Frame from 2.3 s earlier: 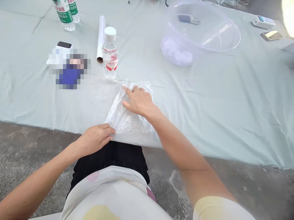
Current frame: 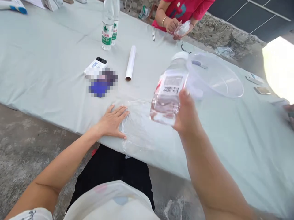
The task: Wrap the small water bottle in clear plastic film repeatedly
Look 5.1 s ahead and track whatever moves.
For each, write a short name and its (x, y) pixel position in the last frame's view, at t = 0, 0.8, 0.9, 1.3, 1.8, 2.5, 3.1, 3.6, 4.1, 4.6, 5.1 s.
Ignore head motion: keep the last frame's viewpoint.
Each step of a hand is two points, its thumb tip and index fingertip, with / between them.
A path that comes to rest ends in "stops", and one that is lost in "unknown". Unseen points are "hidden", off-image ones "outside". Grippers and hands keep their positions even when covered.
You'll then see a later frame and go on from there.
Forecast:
small water bottle with red label: (169, 92) (139, 125) (141, 125) (145, 125) (147, 127) (147, 127) (143, 128) (147, 128) (153, 128) (156, 126) (166, 144)
sheet of clear plastic film: (137, 127) (148, 129) (148, 129) (148, 129) (148, 129) (139, 130) (143, 131) (143, 137) (147, 134) (151, 124) (161, 143)
left hand: (127, 138)/(129, 112) (112, 112)/(114, 100) (108, 108)/(107, 101) (126, 136)/(122, 138) (125, 146)/(122, 152) (109, 119)/(108, 125) (120, 148)/(117, 150) (129, 128)/(121, 120) (139, 139)/(140, 129) (145, 146)/(152, 141) (167, 179)/(172, 176)
right hand: (171, 87)/(148, 95) (130, 124)/(135, 120) (132, 123)/(136, 121) (134, 122)/(139, 124) (132, 106)/(128, 102) (138, 97)/(138, 98) (162, 116)/(153, 116) (148, 110)/(140, 109) (160, 124)/(150, 117) (167, 119)/(159, 116) (181, 117)/(176, 122)

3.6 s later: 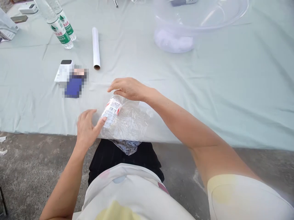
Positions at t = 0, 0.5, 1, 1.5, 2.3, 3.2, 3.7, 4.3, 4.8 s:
small water bottle with red label: (112, 111) (123, 108) (129, 104) (149, 117) (119, 101) (127, 24) outside stops
sheet of clear plastic film: (126, 120) (130, 115) (132, 104) (150, 118) (127, 108) (128, 24) outside stops
sheet of clear plastic film: hidden hidden hidden hidden hidden hidden hidden (178, 37) outside
left hand: (103, 117)/(97, 113) (120, 123)/(115, 113) (129, 127)/(131, 120) (159, 150)/(164, 146) (118, 91)/(126, 93) (124, 82)/(131, 82) stops
right hand: (115, 93)/(108, 95) (137, 100)/(125, 98) (145, 93)/(135, 93) (156, 84)/(157, 91) (121, 122)/(131, 121) outside/(128, 2) unknown

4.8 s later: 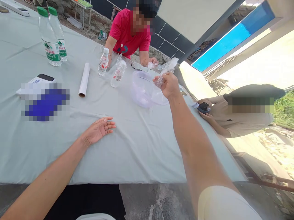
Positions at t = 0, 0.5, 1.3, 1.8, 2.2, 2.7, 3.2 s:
sheet of clear plastic film: (166, 71) (105, 136) (116, 139) (115, 144) (121, 147) (119, 138) (114, 139)
left hand: (109, 120)/(112, 118) (107, 122)/(105, 124) (119, 136)/(113, 129) (77, 130)/(75, 128) (123, 139)/(129, 139) (108, 147)/(106, 128) (101, 151)/(101, 130)
right hand: (160, 74)/(162, 78) (111, 135)/(108, 140) (124, 133)/(124, 136) (138, 131)/(139, 133) (136, 130)/(136, 132) (145, 132)/(143, 132) (112, 134)/(113, 123)

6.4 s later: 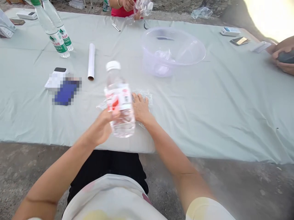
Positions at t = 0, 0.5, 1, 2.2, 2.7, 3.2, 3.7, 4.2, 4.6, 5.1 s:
small water bottle with red label: (119, 101) (131, 98) (134, 101) (131, 111) (129, 113) (127, 113) (117, 110) (116, 108) (116, 109) (117, 112)
sheet of clear plastic film: (131, 110) (131, 110) (131, 110) (124, 105) (128, 111) (126, 115) (114, 111) (107, 111) (105, 110) (110, 110)
left hand: (114, 113)/(121, 112) (134, 108)/(135, 101) (138, 108)/(129, 111) (133, 118)/(123, 118) (133, 118)/(125, 110) (130, 139)/(126, 125) (107, 119)/(107, 123) (86, 113)/(86, 106) (109, 116)/(111, 110) (107, 117)/(116, 114)

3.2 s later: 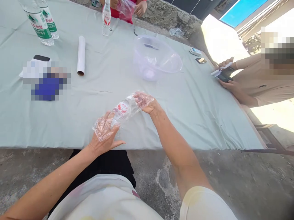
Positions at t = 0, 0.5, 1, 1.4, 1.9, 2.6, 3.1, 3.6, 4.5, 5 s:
small water bottle with red label: (107, 18) (107, 18) (107, 18) (107, 18) (107, 18) (107, 18) (107, 18) (107, 18) (107, 18) (104, 38)
small water bottle with red label: (120, 111) (112, 108) (111, 107) (112, 107) (111, 110) (107, 103) (106, 94) (114, 80) (114, 46) (126, 16)
sheet of clear plastic film: (120, 112) (109, 108) (101, 108) (99, 107) (104, 108) (106, 102) (106, 94) (114, 79) (115, 47) (128, 15)
left hand: (123, 136)/(118, 123) (100, 116)/(100, 120) (76, 110)/(75, 102) (103, 113)/(105, 107) (100, 115)/(109, 112) (95, 96)/(97, 97) (102, 102)/(101, 90) (101, 78)/(103, 79) (114, 81)/(118, 83) (113, 82)/(117, 83)
right hand: (135, 94)/(137, 93) (130, 101)/(125, 91) (123, 103)/(123, 94) (123, 105)/(126, 97) (122, 106)/(118, 100) (130, 83)/(130, 83) (117, 97)/(116, 88) (116, 58)/(117, 62) (109, 16)/(113, 24) unknown

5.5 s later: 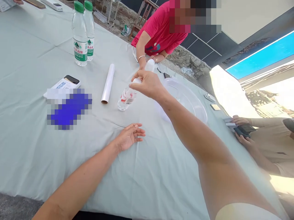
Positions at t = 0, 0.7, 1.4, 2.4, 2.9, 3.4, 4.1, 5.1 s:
small water bottle with red label: (128, 96) (128, 108) stops
sheet of clear plastic film: hidden hidden (153, 144) (145, 148) (146, 141) (147, 151) (150, 153) (132, 159)
left hand: (139, 126)/(141, 125) (140, 125)/(142, 124) (148, 136)/(149, 134) (152, 145)/(150, 133) (145, 133)/(138, 135) (151, 140)/(145, 143) (148, 147)/(144, 147) (134, 158)/(140, 155)
right hand: (131, 84)/(133, 83) (177, 104)/(179, 104) (157, 146)/(158, 143) (151, 155)/(147, 143) (165, 148)/(163, 147) (151, 156)/(149, 143) (158, 152)/(157, 149) (158, 144)/(152, 146)

